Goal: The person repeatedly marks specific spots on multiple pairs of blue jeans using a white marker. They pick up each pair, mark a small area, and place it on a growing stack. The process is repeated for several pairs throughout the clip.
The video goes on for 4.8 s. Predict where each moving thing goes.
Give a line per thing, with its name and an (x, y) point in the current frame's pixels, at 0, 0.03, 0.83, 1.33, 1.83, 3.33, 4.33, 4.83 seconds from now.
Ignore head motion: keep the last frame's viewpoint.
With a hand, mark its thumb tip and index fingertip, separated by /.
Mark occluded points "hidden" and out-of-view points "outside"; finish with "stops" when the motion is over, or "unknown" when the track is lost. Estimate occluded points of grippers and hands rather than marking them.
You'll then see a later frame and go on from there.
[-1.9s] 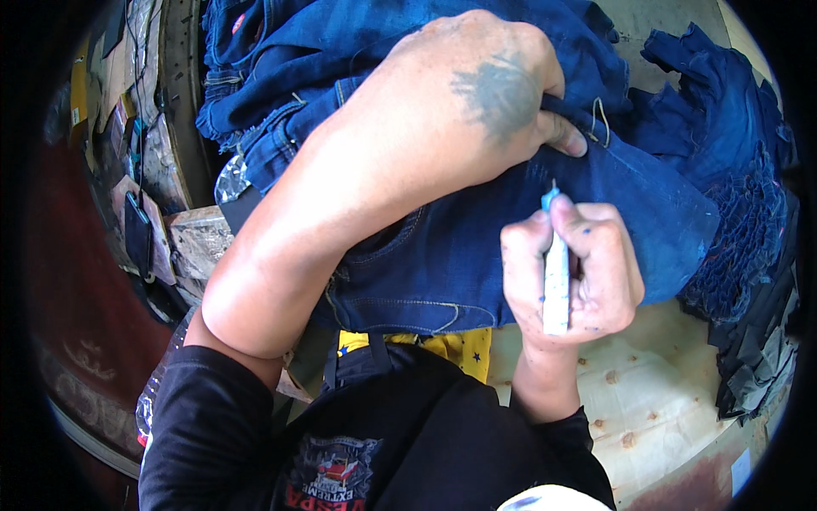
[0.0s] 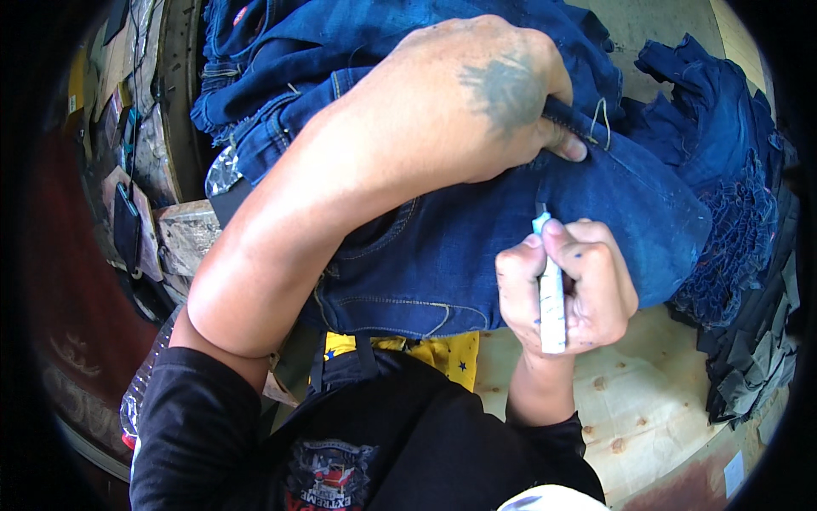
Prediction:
white marker-like tool with blue tip: (550, 281) (554, 278) (555, 271) (567, 267) (560, 282) (564, 282) (515, 311) (426, 456)
dark blue jeans with red patch: (475, 236) (475, 236) (476, 232) (489, 228) (491, 227) (501, 223) (543, 232) (586, 278)
left hand: (572, 144)/(547, 105) (575, 142)/(548, 105) (586, 153)/(541, 126) (589, 160)/(529, 135) (588, 158)/(528, 134) (594, 151)/(530, 129) (305, 141)/(253, 165) (499, 291)/(497, 256)
right hand: (542, 217)/(556, 221) (544, 220)/(558, 224) (546, 217)/(557, 218) (556, 217)/(568, 215) (557, 222)/(571, 222) (561, 228)/(570, 231) (460, 307)/(484, 284) (397, 485)/(367, 432)

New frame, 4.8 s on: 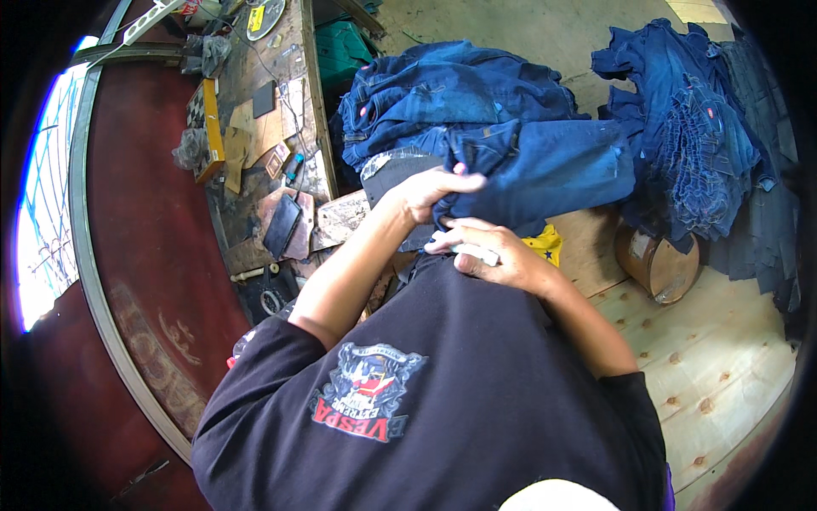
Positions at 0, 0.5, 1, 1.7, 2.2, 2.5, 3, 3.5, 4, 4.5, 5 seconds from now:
white marker-like tool with blue tip: (467, 250) (563, 199) (551, 213) (563, 208) (506, 223) (517, 227) (516, 232) (548, 219) (516, 227) (529, 223) (652, 157)
left hand: (482, 178)/(484, 175) (493, 191)/(504, 170) (482, 206)/(495, 183) (465, 200)/(469, 179) (462, 221)/(475, 202) (462, 225)/(475, 204) (453, 225)/(473, 204) (457, 218)/(469, 212) (460, 221)/(471, 198) (445, 231)/(462, 208) (420, 259)/(415, 225)
right hand: (453, 265)/(438, 245) (550, 193)/(552, 181) (539, 206)/(544, 196) (552, 199)/(554, 189) (490, 221)/(494, 210) (501, 217)/(506, 207) (499, 226)/(504, 214) (535, 211)/(538, 203) (503, 223)/(508, 211) (511, 216)/(514, 207) (641, 141)/(643, 127)

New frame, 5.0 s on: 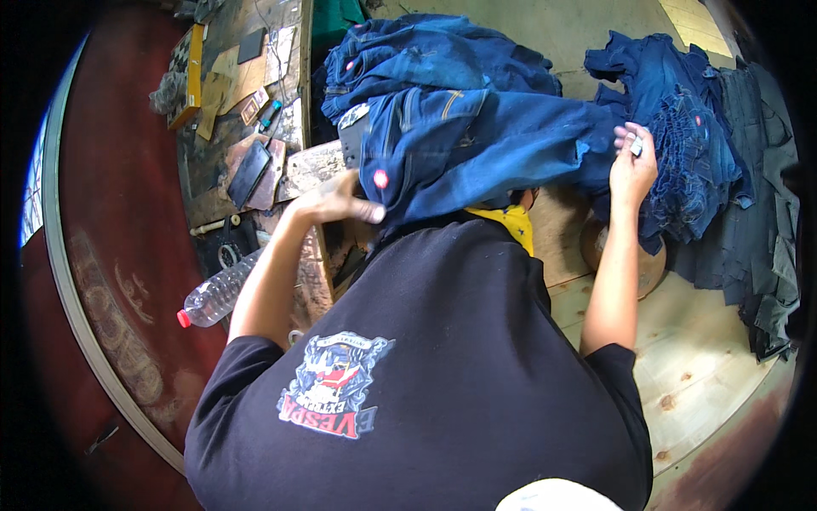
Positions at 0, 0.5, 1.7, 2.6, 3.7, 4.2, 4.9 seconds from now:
white marker-like tool with blue tip: (636, 146) (759, 152) (734, 150) (644, 81) (576, 48) (536, 43) (491, 75)
dark blue jeans with red patch: (485, 151) (647, 135) (671, 113) stops
blue jeans with elastic waistband: (437, 56) (437, 56) (453, 58) (673, 154) (655, 153) (525, 127) (470, 143)
left hand: (389, 214)/(387, 181) (625, 156)/(628, 122) (365, 84)/(356, 107) (658, 179)/(637, 179) (602, 159)/(599, 172) (468, 149)/(472, 151) (387, 175)/(383, 162)
right hand: (627, 128)/(630, 116) (759, 144)/(761, 144) (729, 134)/(728, 132) (615, 91)/(630, 79) (558, 77)/(564, 60) (508, 60)/(518, 46) (466, 87)/(483, 84)

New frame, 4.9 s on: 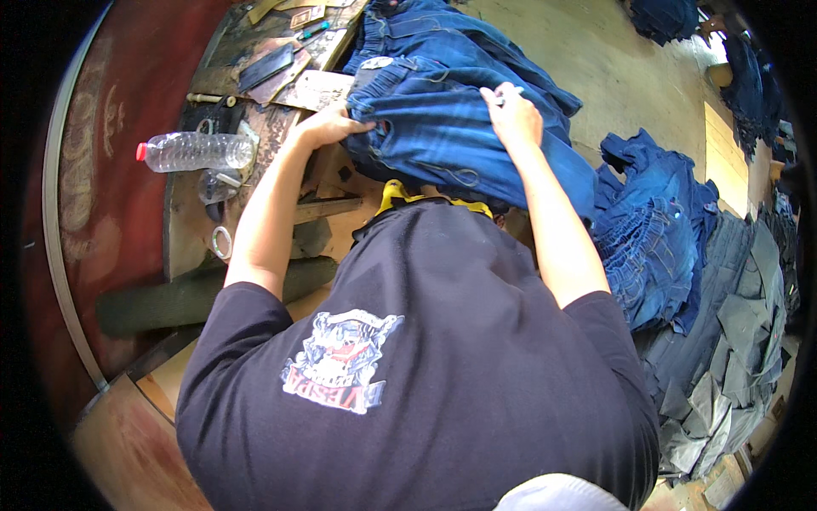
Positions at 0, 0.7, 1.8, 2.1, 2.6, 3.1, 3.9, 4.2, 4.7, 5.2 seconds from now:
white marker-like tool with blue tip: (511, 95) (528, 166) (504, 172) (466, 135) (457, 123) (454, 137) (458, 132) (453, 142) stops
blue jeans with elastic waistband: (460, 138) (463, 142) (450, 135) (449, 133) (437, 121) (441, 126) stops
left hand: (376, 126)/(379, 117) (513, 85)/(481, 93) (475, 106)/(477, 93) (481, 92)/(491, 86) (482, 78)/(482, 76) (481, 79)/(487, 77) stops
right hand: (483, 92)/(500, 99) (523, 154)/(529, 155) (501, 158)/(509, 159) (465, 127)/(469, 125) (458, 112)/(458, 114) (454, 126)/(456, 122) (459, 121)/(460, 117) (455, 132)/(455, 129) stops

